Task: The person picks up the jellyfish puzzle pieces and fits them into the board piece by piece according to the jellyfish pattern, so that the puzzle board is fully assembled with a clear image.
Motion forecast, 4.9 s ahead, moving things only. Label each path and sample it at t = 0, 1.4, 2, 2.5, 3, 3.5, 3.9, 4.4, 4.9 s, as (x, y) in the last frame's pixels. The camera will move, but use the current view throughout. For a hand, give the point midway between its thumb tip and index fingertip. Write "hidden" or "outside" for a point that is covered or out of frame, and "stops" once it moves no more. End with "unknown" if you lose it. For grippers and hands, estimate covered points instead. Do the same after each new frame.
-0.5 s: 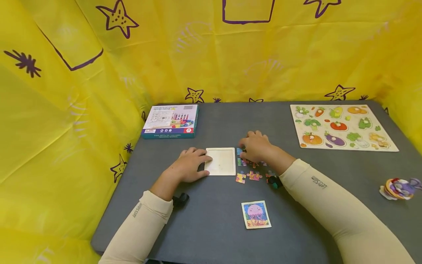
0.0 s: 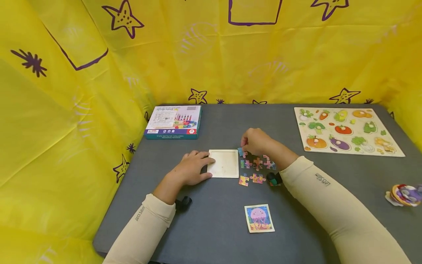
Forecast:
blue corner puzzle piece: (242, 153) (215, 154) stops
pink jellyfish head puzzle piece: hidden hidden (254, 150) (229, 152) (222, 155) stops
blue and pink corner puzzle piece: (268, 152) (268, 152) (268, 152) (268, 152) (268, 152) (267, 152) (266, 151) (265, 150) (233, 154)
left hand: (211, 169) (213, 167) (214, 166) (214, 166) (218, 163) (218, 163) (221, 163) (222, 167) (224, 167)
right hand: (240, 150) (238, 146) (255, 150) (229, 152) (222, 155) (232, 149) (261, 150) (264, 150) (233, 155)

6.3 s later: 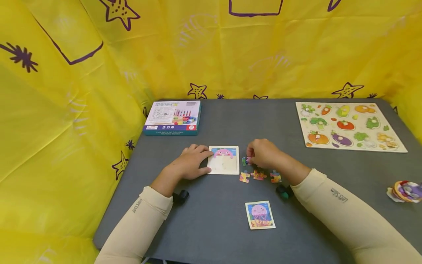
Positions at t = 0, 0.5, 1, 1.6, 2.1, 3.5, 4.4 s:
green and purple edge puzzle piece: (246, 161) (225, 156) (215, 159) stops
purple tentacle center puzzle piece: (259, 160) (259, 160) hidden hidden hidden (222, 158) (223, 159)
left hand: (210, 162) (210, 162) (211, 158) (210, 155) (216, 159) stops
right hand: (246, 161) (225, 155) (215, 159) (217, 157) (249, 155) (222, 157) (225, 152)

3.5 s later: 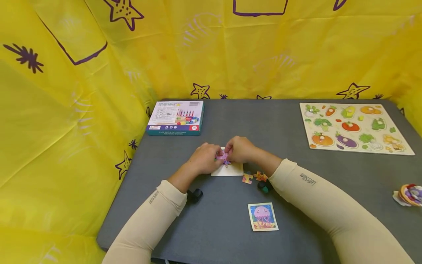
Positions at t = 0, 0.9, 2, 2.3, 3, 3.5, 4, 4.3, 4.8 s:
purple and blue edge puzzle piece: hidden hidden (269, 160) (252, 157) (236, 158) stops
yellow-orange corner puzzle piece: (247, 178) (247, 178) (247, 178) (247, 178) (247, 178) (247, 178) (249, 177) (246, 172) (219, 167)
left hand: (220, 160) (222, 161) (229, 160) (228, 160) (228, 158) (228, 158) (222, 164) (214, 169) (214, 169)
right hand: (225, 158) (228, 153) (270, 160) (251, 157) (237, 156) (245, 171) (249, 177) (245, 170) (220, 164)

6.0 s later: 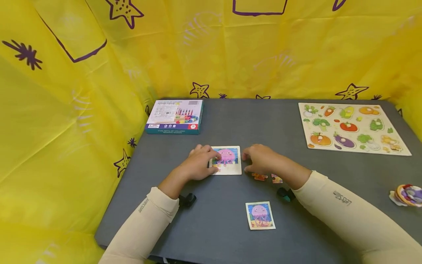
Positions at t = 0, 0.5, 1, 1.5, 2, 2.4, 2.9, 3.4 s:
orange and pink edge puzzle piece: (260, 177) (258, 175) (235, 167) (224, 168) (227, 168) stops
orange and purple corner puzzle piece: (277, 179) (277, 179) (277, 179) (277, 179) (277, 179) (277, 179) (268, 172) (237, 167)
left hand: (217, 166) (221, 166) (220, 166) (219, 165) (220, 164) (229, 165) stops
right hand: (243, 168) (259, 177) (234, 169) (225, 169) (234, 162) (266, 175) (266, 174) (236, 168)

